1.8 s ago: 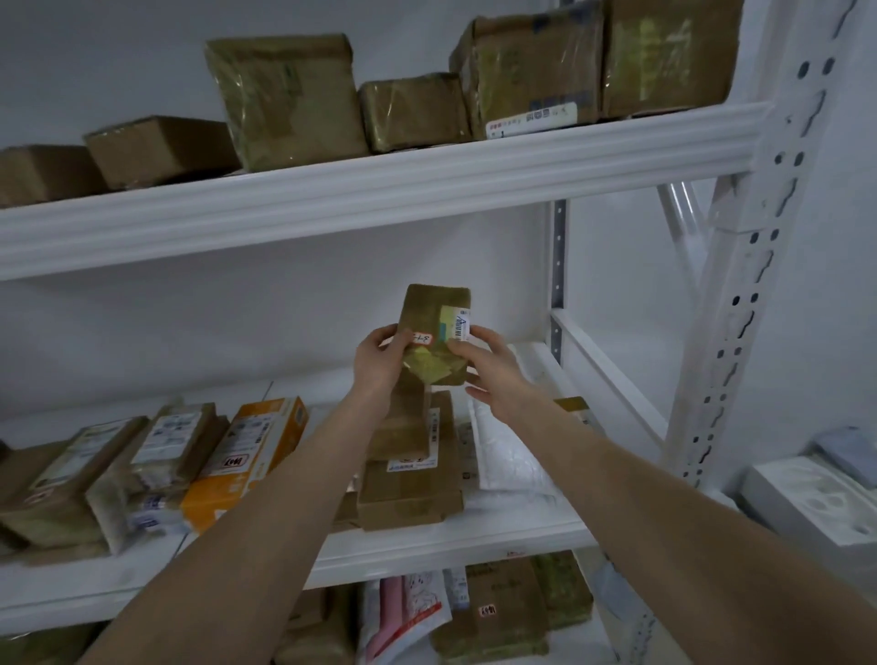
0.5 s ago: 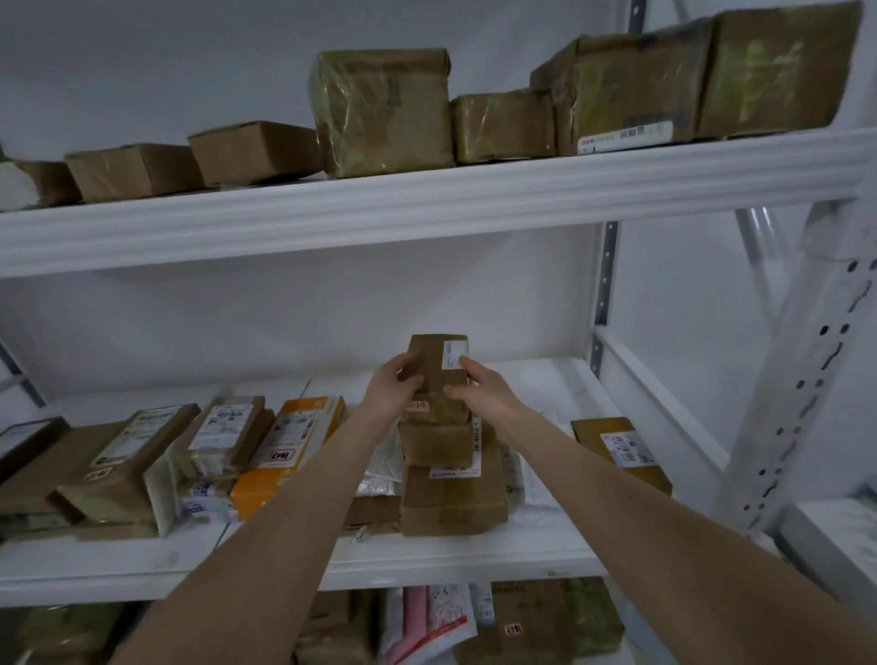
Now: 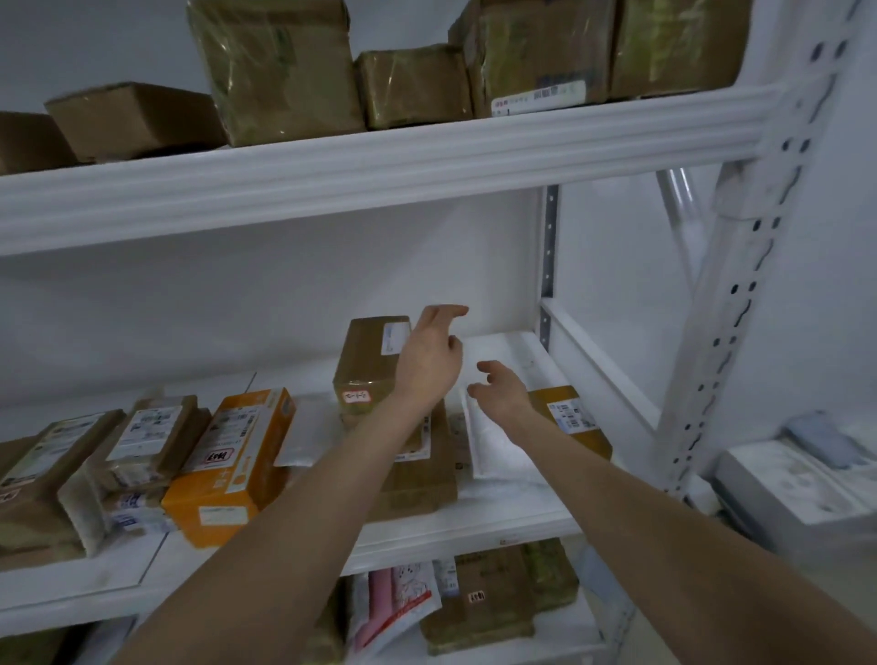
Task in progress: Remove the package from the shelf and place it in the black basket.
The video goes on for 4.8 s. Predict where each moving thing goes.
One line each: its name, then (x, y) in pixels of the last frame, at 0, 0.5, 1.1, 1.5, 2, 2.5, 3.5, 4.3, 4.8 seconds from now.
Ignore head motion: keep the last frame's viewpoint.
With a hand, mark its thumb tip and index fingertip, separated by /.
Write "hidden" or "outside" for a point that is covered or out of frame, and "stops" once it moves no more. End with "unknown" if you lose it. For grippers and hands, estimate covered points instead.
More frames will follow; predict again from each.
small taped brown box with white label: (373, 359) (373, 359) (373, 359) (373, 359) (373, 359) (381, 360) (564, 362) (584, 361) (584, 361)
small plain brown box: (359, 418) (359, 418) (359, 418) (359, 418) (359, 418) (359, 418) (573, 429) (587, 421) (587, 421)
small flat yellow-brown box: (571, 420) (559, 414) (556, 412) (506, 358) (559, 391) (599, 459) stops
white padded mailer: (500, 446) (500, 446) (500, 446) (500, 446) (500, 446) (500, 446) (500, 446) (497, 430) (490, 413)
left hand: (450, 332)/(462, 301) (513, 452)/(515, 427) (514, 422)/(508, 417) (513, 375)/(500, 369) (534, 415)/(548, 411) (362, 321)/(352, 315) (552, 367)/(565, 377) (468, 412)/(465, 396) (448, 449)/(442, 417)
right hand: (472, 383)/(480, 361) (553, 440)/(582, 412) (557, 407)/(574, 398) (526, 377)/(509, 371) (540, 422)/(537, 401) (409, 346)/(436, 350) (585, 359)/(595, 346) (492, 430)/(489, 380) (509, 436)/(504, 423)

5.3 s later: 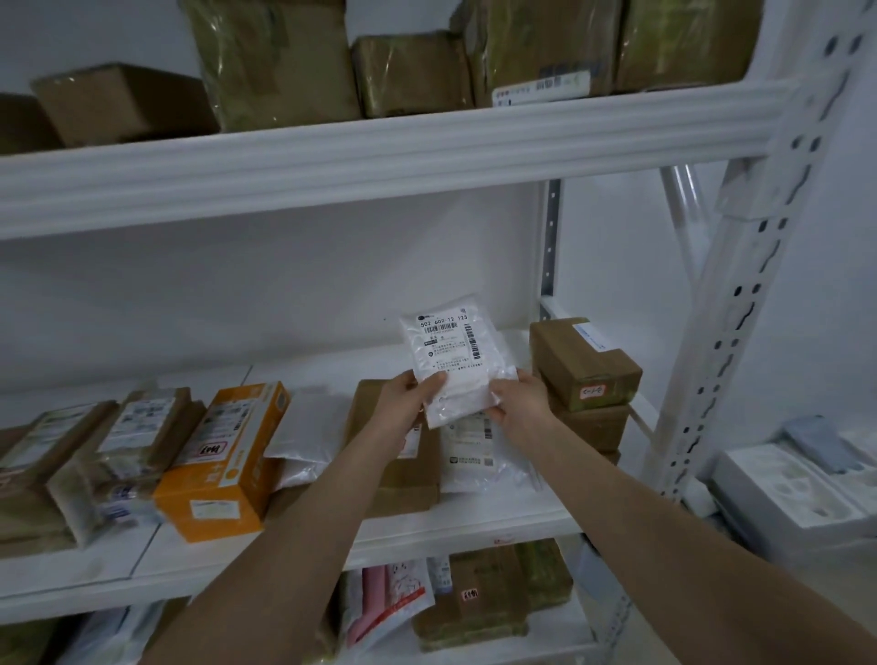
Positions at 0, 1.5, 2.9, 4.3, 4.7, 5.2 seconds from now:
white padded mailer: (455, 357) (367, 416) (408, 357) (494, 421) stops
white padded mailer: (476, 450) (478, 392) hidden (481, 493) stops
brown box with blue-and-white label: (397, 452) (397, 452) (397, 452) (382, 392) (363, 395) (202, 539)
left hand: (444, 378)/(436, 377) (422, 437)/(415, 422) (398, 379)/(379, 361) (356, 423)/(336, 395) (327, 424)/(318, 402) (158, 582)/(150, 555)
right hand: (490, 392)/(485, 375) (520, 391)/(508, 379) (442, 379)/(444, 352) (427, 432)/(444, 388) (415, 432)/(419, 387) (283, 527)/(272, 501)

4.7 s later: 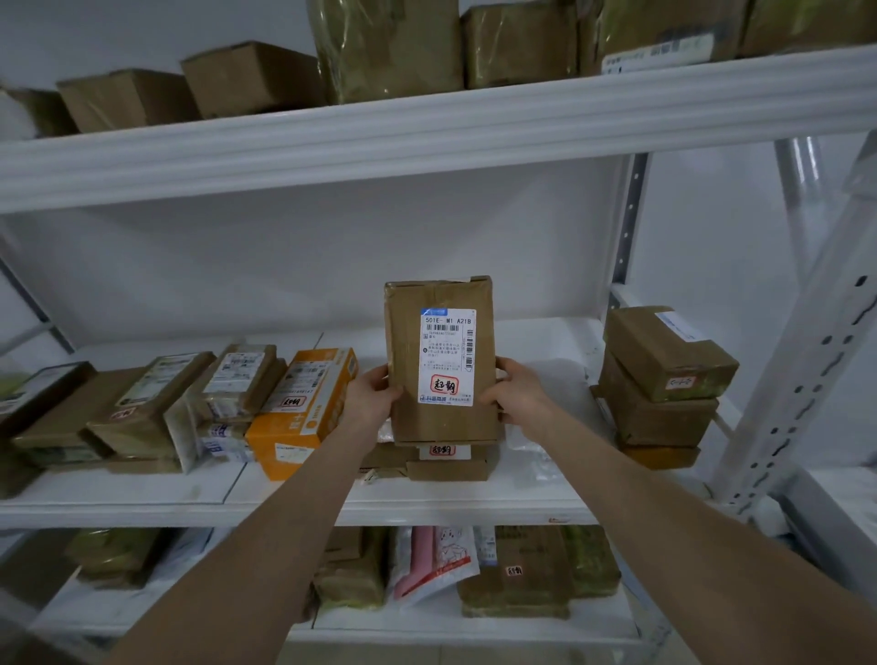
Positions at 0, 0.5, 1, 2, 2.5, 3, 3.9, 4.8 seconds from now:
brown box with blue-and-white label: (441, 361) (305, 455) outside outside outside outside outside outside
left hand: (399, 388)/(390, 367) (255, 506)/(247, 483) outside outside outside outside outside outside
right hand: (481, 403)/(486, 362) (359, 474)/(349, 450) (61, 642)/(45, 633) outside outside outside outside outside

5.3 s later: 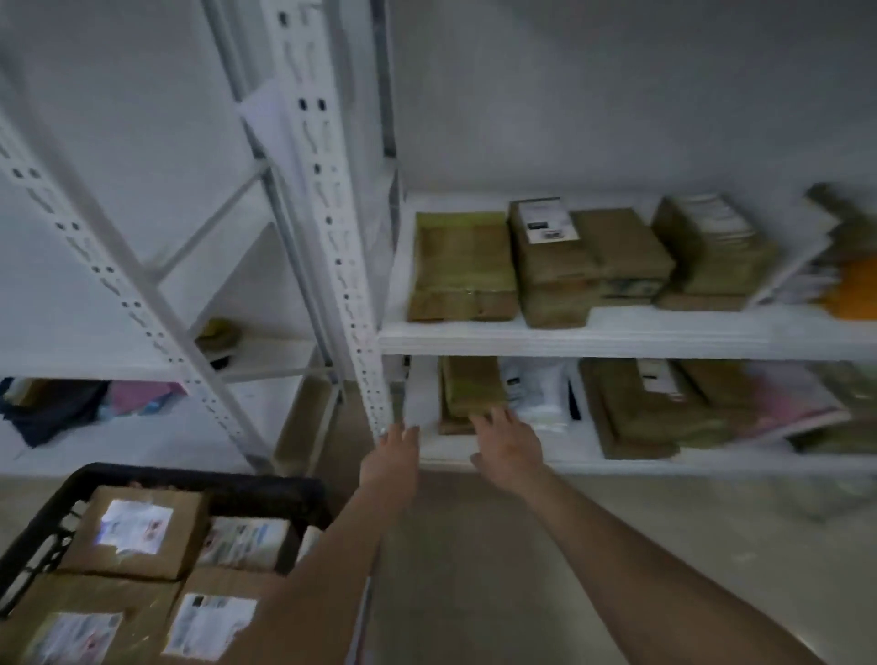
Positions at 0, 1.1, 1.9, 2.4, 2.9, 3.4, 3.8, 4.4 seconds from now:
flat brown box with 010 label: hidden outside outside outside outside (630, 496) (430, 558) (176, 532)
left hand: (412, 468)/(414, 427) outside outside outside outside (613, 553)/(571, 540) (430, 615)/(413, 602) (200, 574)/(170, 588)
right hand: (476, 450)/(474, 415) outside outside outside outside (653, 515)/(626, 503) (454, 539)/(452, 537) (241, 519)/(231, 504)

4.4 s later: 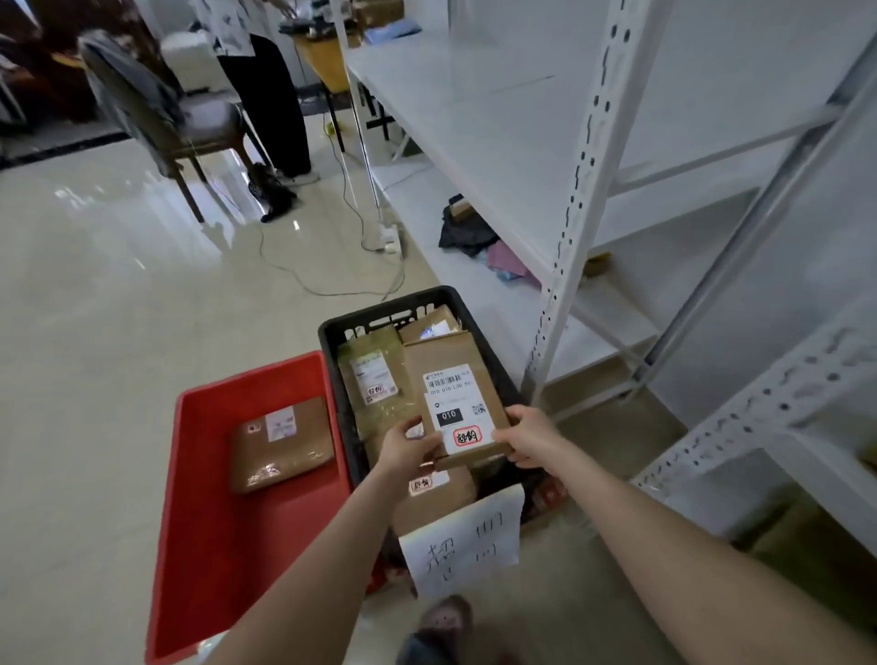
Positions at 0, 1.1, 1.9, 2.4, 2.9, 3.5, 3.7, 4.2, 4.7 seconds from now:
flat brown box with 010 label: (456, 399) (436, 329) hidden hidden hidden hidden hidden hidden hidden
left hand: (442, 438)/(424, 421) (467, 374)/(466, 349) outside unknown
right hand: (492, 434)/(495, 412) (506, 382)/(523, 361) outside unknown

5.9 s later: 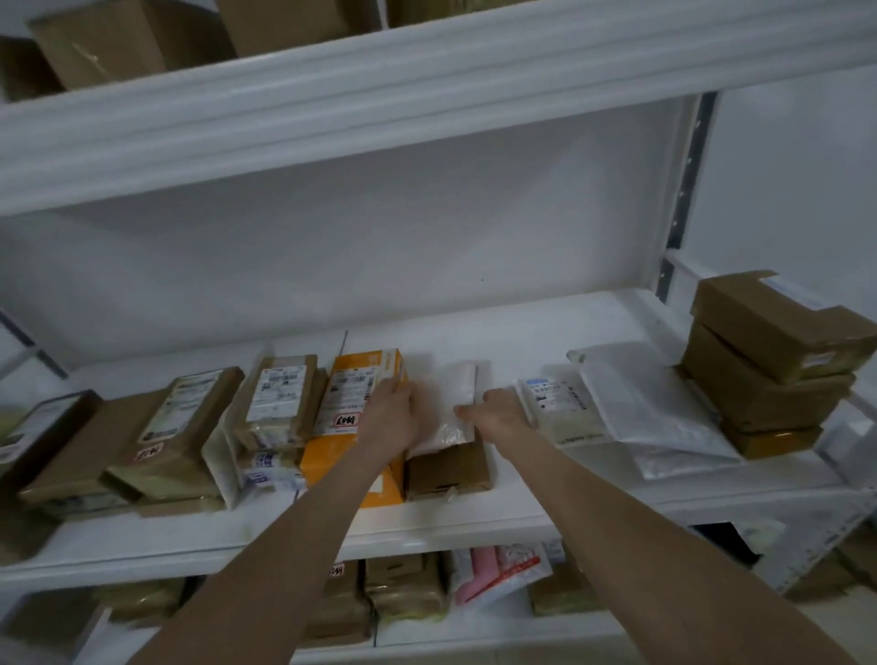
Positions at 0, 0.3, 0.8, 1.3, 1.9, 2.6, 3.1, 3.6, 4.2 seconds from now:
small white bubble pouch: (444, 407) (443, 358) (467, 355) (527, 383) (541, 413) stops
thin printed cardboard box: (448, 468) (448, 468) (448, 468) (448, 468) (450, 440) (449, 358) (463, 356) (477, 359) (505, 415)
left hand: (410, 402)/(412, 386) (393, 339)/(389, 344) (438, 370)/(431, 364) (494, 416)/(492, 389) (410, 394)/(410, 360) (370, 328)/(389, 359) (423, 363)/(417, 352) (433, 388)/(437, 367) (476, 429)/(481, 416)
right hand: (455, 409)/(470, 409) (485, 368)/(473, 365) (521, 353)/(521, 337) (562, 378)/(560, 337) (473, 418)/(470, 408) (470, 371)/(472, 355) (506, 343)/(514, 346) (504, 373)/(511, 358) (525, 397)/(526, 367)

